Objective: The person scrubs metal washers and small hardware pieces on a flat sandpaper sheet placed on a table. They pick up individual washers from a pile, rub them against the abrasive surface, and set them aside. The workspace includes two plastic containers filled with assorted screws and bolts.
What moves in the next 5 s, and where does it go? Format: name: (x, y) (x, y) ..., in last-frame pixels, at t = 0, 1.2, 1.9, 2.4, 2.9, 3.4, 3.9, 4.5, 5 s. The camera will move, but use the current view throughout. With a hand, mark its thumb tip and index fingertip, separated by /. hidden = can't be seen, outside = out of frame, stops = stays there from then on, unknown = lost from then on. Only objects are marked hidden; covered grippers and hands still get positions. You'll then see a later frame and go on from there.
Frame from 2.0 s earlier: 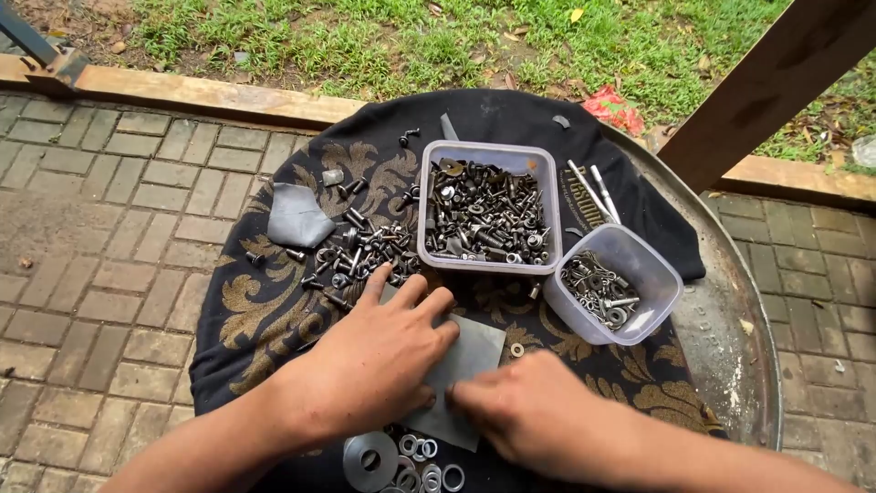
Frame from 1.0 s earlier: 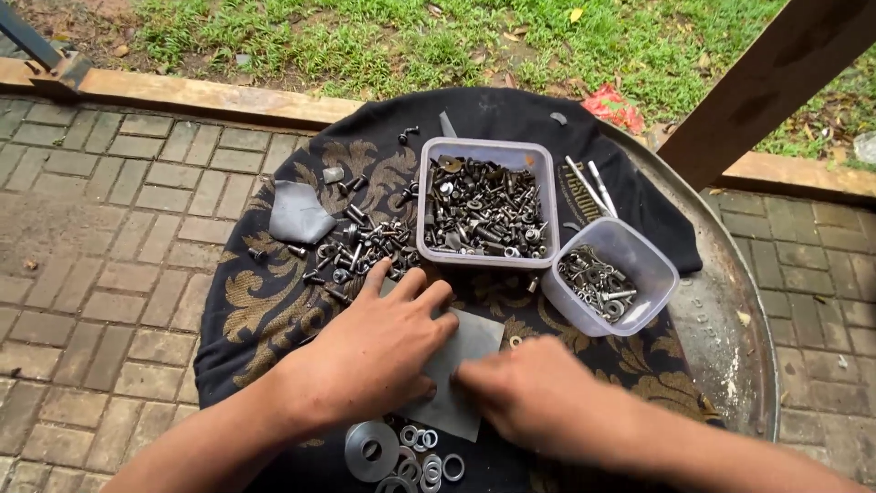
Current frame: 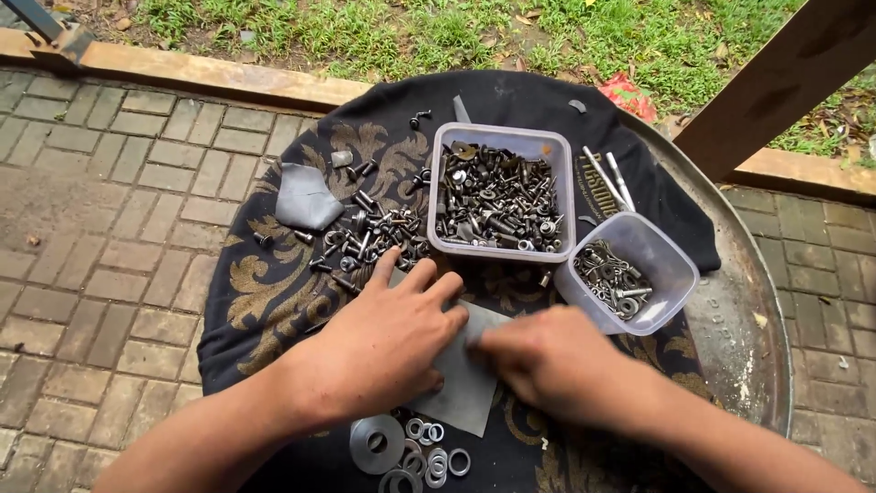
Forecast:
small metal washer: (471, 349) (466, 358) (489, 325) (495, 331) (480, 365) (477, 351) (474, 337) (481, 338) (471, 347)
right hand: (499, 358)/(497, 362) (496, 377)/(500, 379) (487, 333)/(503, 334) (504, 350)/(506, 351) (497, 386)/(501, 383) (485, 401)/(490, 394) (498, 360)/(497, 352) (480, 344)/(500, 343) (494, 358)/(501, 362)

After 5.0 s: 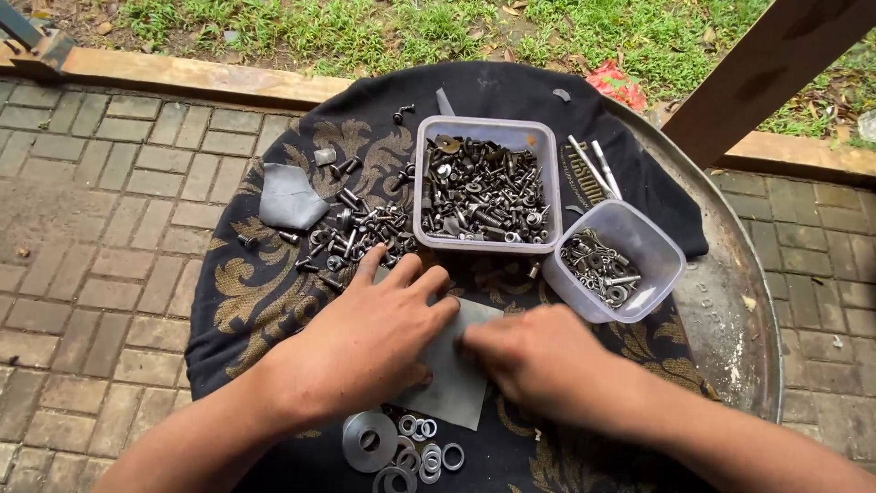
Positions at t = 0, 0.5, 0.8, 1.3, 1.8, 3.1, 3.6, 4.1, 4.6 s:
small metal washer: (460, 342) (463, 335) (465, 332) (454, 366) (470, 328) hidden (462, 347) (455, 366) (470, 331)
right hand: (483, 353)/(491, 356) (476, 354)/(492, 354) (475, 351)/(489, 351) (469, 387)/(471, 379) (474, 348)/(490, 350) (486, 374)/(494, 370) (478, 365)/(491, 367) (479, 391)/(487, 391) (474, 344)/(487, 346)

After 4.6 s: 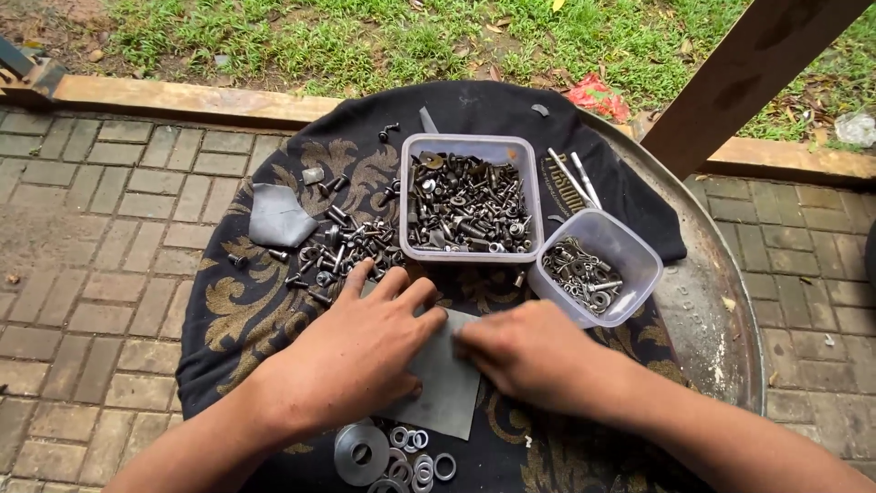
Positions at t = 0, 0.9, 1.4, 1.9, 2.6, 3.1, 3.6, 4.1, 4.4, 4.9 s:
small metal washer: (457, 338) (439, 385) hidden hidden (457, 335) (449, 346) (446, 353) (452, 357) stops
right hand: (461, 351)/(474, 353) (464, 403)/(462, 397) (465, 355)/(481, 358) (464, 376)/(477, 373) (457, 350)/(466, 350) (455, 358)/(451, 342) (460, 363)/(452, 351) (465, 387)/(473, 358) (468, 371)/(459, 345) (458, 372)/(458, 367)

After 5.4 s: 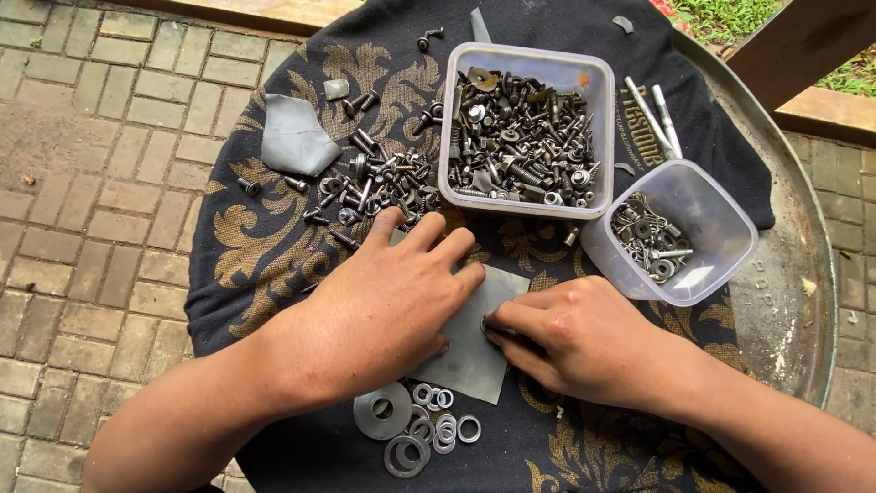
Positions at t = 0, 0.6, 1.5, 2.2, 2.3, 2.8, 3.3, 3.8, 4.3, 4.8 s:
small metal washer: (487, 325) (489, 324) (491, 326) (492, 321) (478, 343) (487, 329) (495, 315) stops
left hand: (442, 346)/(463, 285) (438, 341)/(463, 284) (433, 341)/(472, 283) (433, 342)/(470, 282) (434, 342)/(471, 284) (432, 340)/(472, 281) (468, 285)/(485, 313) (490, 287)/(486, 326) (428, 321)/(443, 307) (435, 337)/(450, 306)
right hand: (490, 337)/(500, 331) (491, 336)/(521, 340) (493, 339)/(506, 327) (496, 336)/(513, 325) (488, 364)/(504, 346) (499, 341)/(517, 333) (496, 323)/(514, 311) (483, 345)/(508, 342) (495, 349)/(512, 343) (500, 320)/(504, 314)

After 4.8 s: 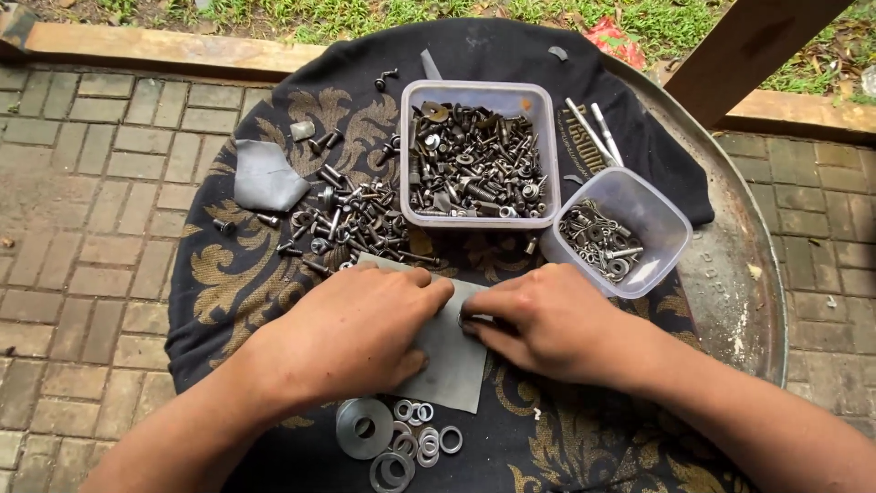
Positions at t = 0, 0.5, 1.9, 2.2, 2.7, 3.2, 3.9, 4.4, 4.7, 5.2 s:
small metal washer: (467, 322) (454, 350) (458, 350) (468, 324) (470, 326) (474, 330) (467, 319) (470, 350) (479, 346) (496, 303)
right hand: (471, 328)/(475, 322) (460, 362)/(483, 359) (467, 363)/(487, 355) (485, 328)/(473, 314) (482, 338)/(475, 312) (475, 342)/(494, 314) (494, 351)/(471, 313) (508, 407)/(466, 343) (508, 396)/(474, 338) (519, 353)/(495, 300)

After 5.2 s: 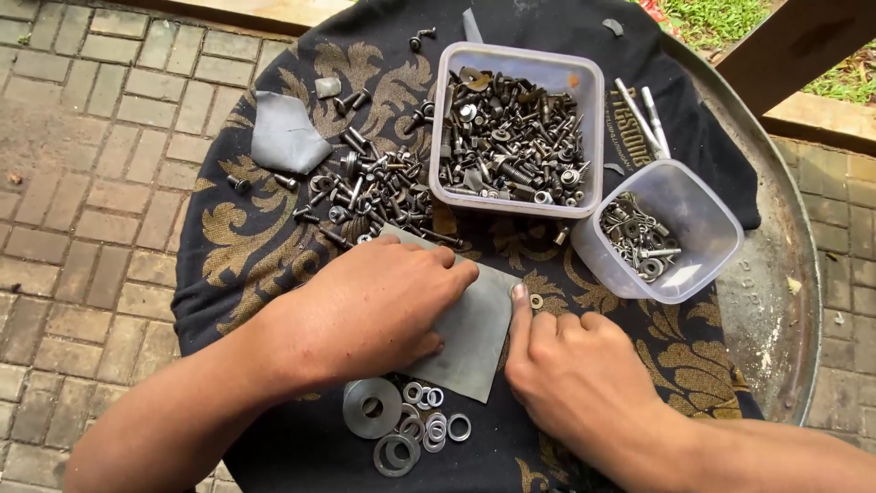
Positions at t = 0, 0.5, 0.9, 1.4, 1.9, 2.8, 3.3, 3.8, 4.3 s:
small metal washer: (519, 293) (492, 355) (506, 309) (490, 366) (503, 287) (505, 301) (491, 273) (489, 267) (501, 283)
left hand: (432, 341)/(450, 293) (429, 335)/(450, 290) (431, 343)/(449, 293) (427, 337)/(447, 293) (432, 344)/(449, 294) (429, 326)/(450, 285) (439, 305)/(461, 288) (432, 326)/(466, 281) (436, 322)/(454, 296)
right hand: (538, 347)/(518, 290) (527, 403)/(492, 345) (539, 357)/(507, 301) (517, 404)/(491, 361) (539, 334)/(507, 283) (558, 360)/(509, 294) (556, 335)/(498, 267) (556, 332)/(492, 261) (564, 344)/(506, 276)

